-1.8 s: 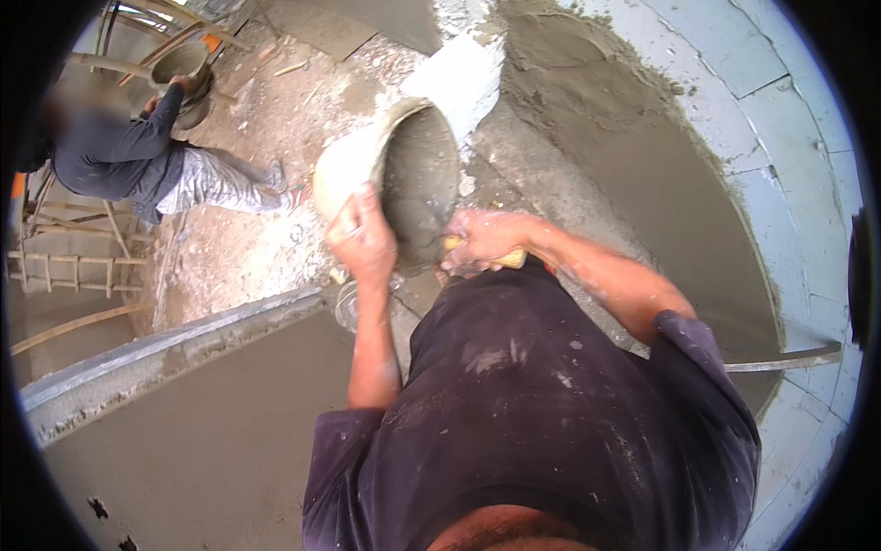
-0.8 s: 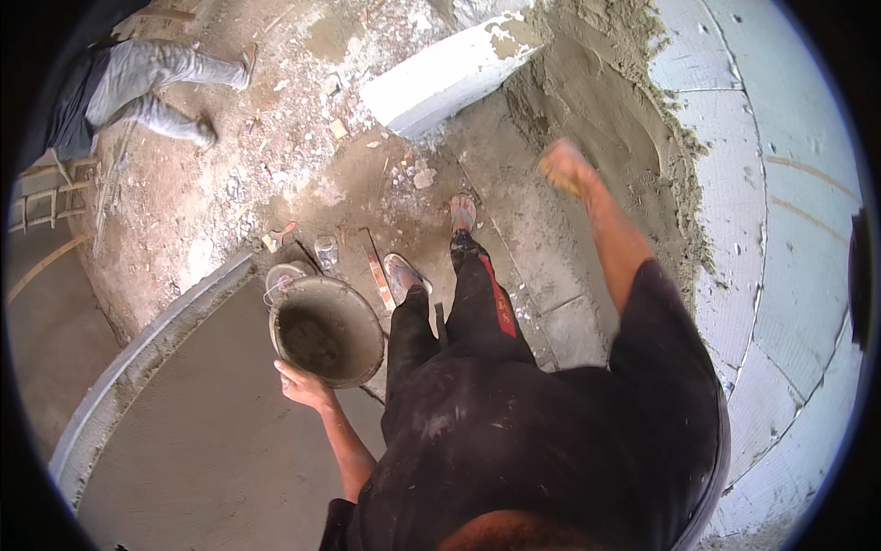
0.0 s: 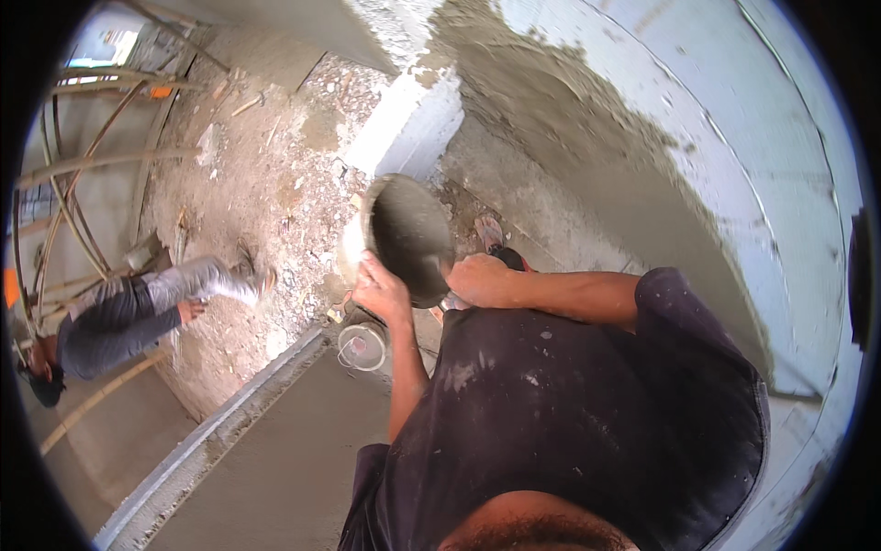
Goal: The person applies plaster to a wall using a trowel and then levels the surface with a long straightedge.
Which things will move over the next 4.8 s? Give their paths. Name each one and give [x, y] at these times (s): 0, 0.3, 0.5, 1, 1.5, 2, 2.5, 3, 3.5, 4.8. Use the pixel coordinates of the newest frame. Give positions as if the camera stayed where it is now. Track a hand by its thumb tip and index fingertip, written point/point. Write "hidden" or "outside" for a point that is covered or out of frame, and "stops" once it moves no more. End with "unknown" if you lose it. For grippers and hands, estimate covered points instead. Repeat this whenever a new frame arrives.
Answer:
mortar-coated plaster bucket: [399, 241] [393, 293] [385, 341] [389, 344] [423, 406] [438, 285] [405, 230] [392, 241] stops
wooden-handled trowel: [440, 266] [430, 278] [415, 348] [441, 320] [553, 176] [532, 251] [587, 264] [482, 265] [531, 262] [600, 420]
left hand: [367, 258]/[379, 268] [369, 306]/[377, 314] [367, 343]/[377, 351] [347, 377]/[363, 374] [392, 437]/[402, 436] [422, 323]/[429, 321] [399, 247]/[406, 249] [442, 340]/[450, 348] [416, 357]/[426, 361] [510, 340]/[511, 355]
right hand: [461, 281]/[453, 264] [457, 307]/[454, 294] [444, 372]/[439, 363] [485, 335]/[486, 323] [523, 167]/[528, 175] [540, 260]/[543, 260] [588, 282]/[589, 288] [490, 291]/[497, 283] [534, 281]/[543, 287] [594, 431]/[593, 426]

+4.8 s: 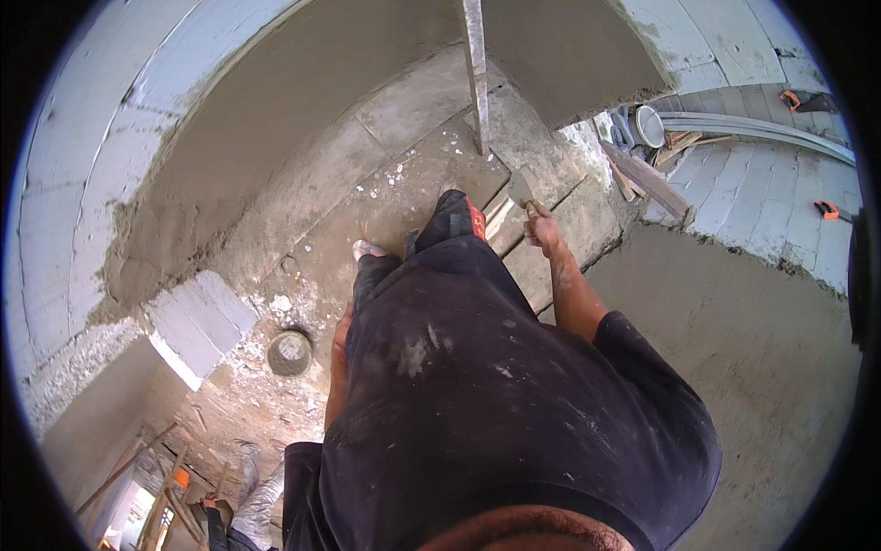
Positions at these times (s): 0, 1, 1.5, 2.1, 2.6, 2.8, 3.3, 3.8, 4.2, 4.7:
wooden-handled trowel: [522, 194] [534, 142] hidden hidden hidden hidden hidden hidden hidden hidden
long metal straightedge: [476, 69] [431, 10] [402, 71] [308, 223] [318, 255] [325, 213] [281, 114] [297, 121] [237, 172] [236, 175]
left hand: [352, 302]/[373, 302] outside/[428, 10] [445, 60]/[408, 68] [336, 191]/[321, 210] [263, 335]/[276, 311] [240, 293]/[258, 273] [194, 163]/[220, 165] [221, 143]/[241, 147] [157, 236]/[175, 233] [157, 244]/[174, 241]
right hand: [529, 209]/[528, 205] [570, 160]/[565, 162] [563, 161]/[558, 164] [486, 90]/[495, 109] [504, 53]/[478, 64] [509, 46]/[490, 54] outside/[437, 4] outside/[441, 0] [354, 33]/[343, 48] [336, 43]/[330, 56]

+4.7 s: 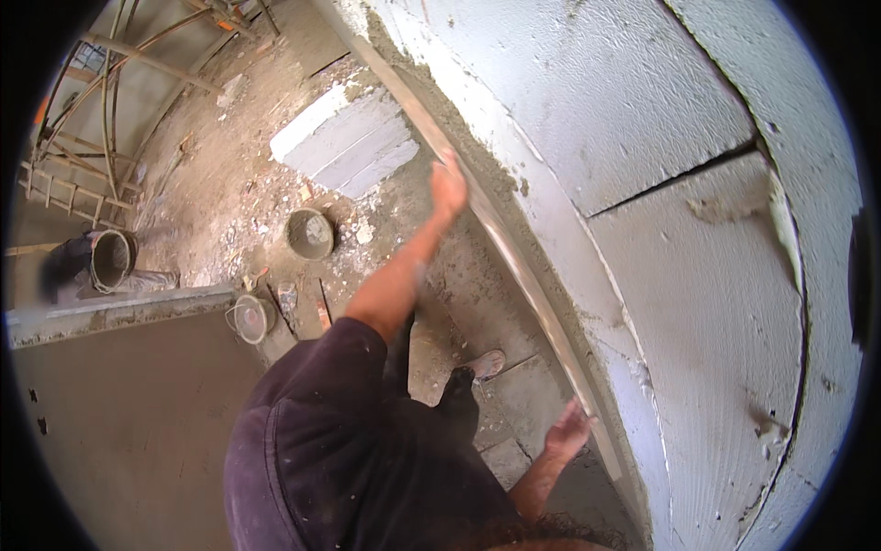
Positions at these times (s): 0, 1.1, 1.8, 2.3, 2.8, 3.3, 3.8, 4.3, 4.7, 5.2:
long metal straightedge: [507, 251] [509, 229] [504, 257] [506, 265] [510, 259] [521, 264] [525, 272] [545, 275] [532, 276] [537, 277]
left hand: [448, 149]/[448, 165] [460, 151]/[455, 165] [465, 194]/[463, 207] [466, 201]/[463, 214] [476, 200]/[471, 211] [483, 192]/[451, 176] [496, 217]/[476, 199] [498, 181]/[467, 156] [496, 201]/[471, 183] [502, 199]/[472, 180]
right hand: [597, 417]/[589, 401] [596, 417]/[586, 402] [573, 419]/[585, 412] [589, 410]/[581, 396] [591, 416]/[584, 406] [597, 417]/[593, 402] [590, 402]/[589, 395] [599, 421]/[594, 409] [599, 422]/[592, 411] [604, 432]/[600, 421]

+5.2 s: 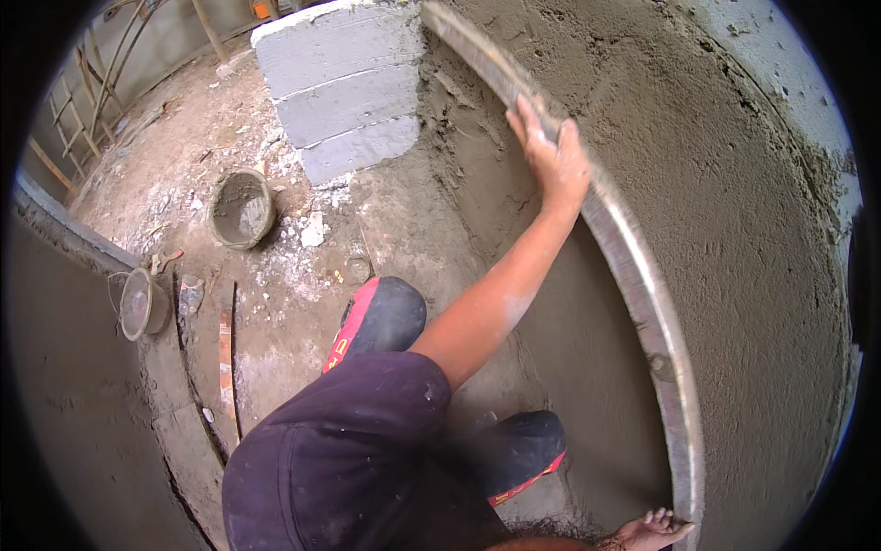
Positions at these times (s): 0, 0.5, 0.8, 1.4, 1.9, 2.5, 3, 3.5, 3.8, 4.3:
long metal straightedge: [630, 262] [621, 313] [575, 303] [554, 289] [541, 296] [533, 300] [519, 305] [516, 322] [530, 344] [506, 317]
left hand: [574, 124]/[524, 101] [610, 252]/[561, 217] [530, 198]/[495, 192] [523, 214]/[486, 205] [512, 213]/[481, 207] [502, 227]/[467, 216] [488, 229]/[454, 218] [497, 257]/[467, 247] [523, 304]/[490, 290] [482, 251]/[457, 241]
right hand: [695, 534]/[681, 523] outside [658, 517]/[646, 508] [644, 505]/[629, 499] [623, 495]/[613, 484] [613, 489]/[606, 479] [599, 478]/[592, 467] [590, 489]/[582, 480] [596, 517]/[591, 508] [575, 470]/[565, 459]

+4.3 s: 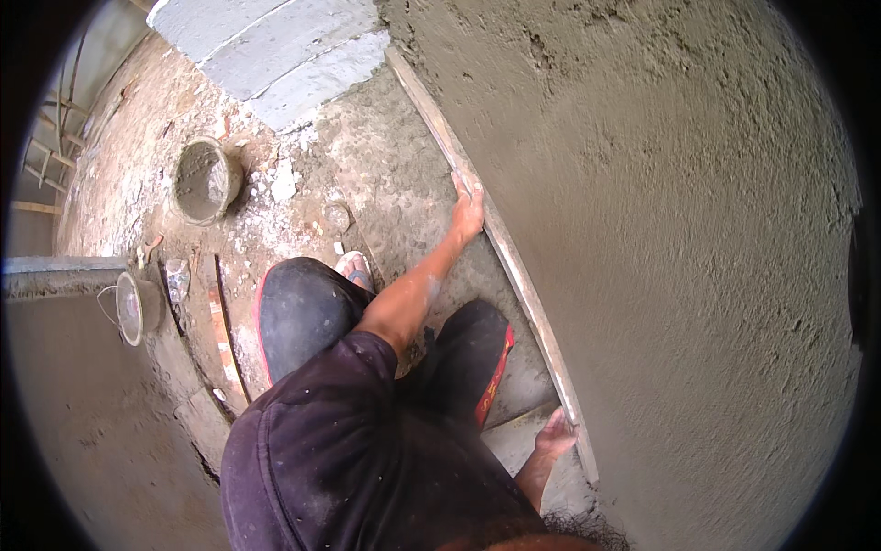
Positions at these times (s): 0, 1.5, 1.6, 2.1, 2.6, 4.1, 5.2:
long metal straightedge: [509, 259] [673, 219] [613, 264] [761, 307] [548, 277] [721, 337] [610, 384]
left hand: [478, 184]/[448, 173] [620, 54]/[518, 28] [559, 118]/[491, 96] outside [483, 146]/[441, 131] [738, 348]/[647, 194] [593, 327]/[549, 301]
right hand: [580, 425]/[571, 411] [659, 524]/[657, 503] [650, 510]/[643, 490] [674, 539]/[667, 514] [625, 464]/[603, 459] [640, 542]/[627, 529] outside

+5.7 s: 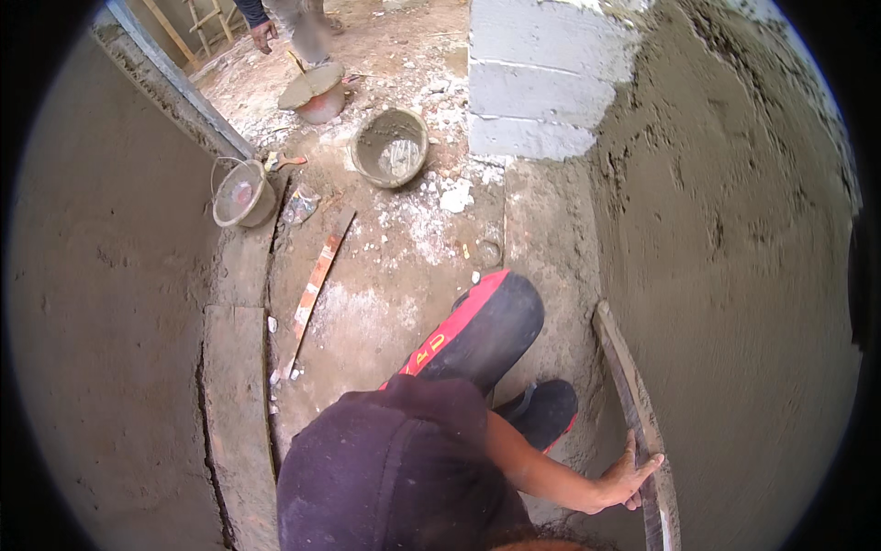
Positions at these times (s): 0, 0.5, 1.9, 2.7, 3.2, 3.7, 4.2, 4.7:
left hand: [664, 452]/[626, 434] [521, 391]/[538, 352] [758, 434]/[637, 233] [233, 485]/[249, 480] [257, 483]/[274, 478] [234, 533]/[256, 533] [196, 524]/[229, 533] [161, 444]/[204, 442]

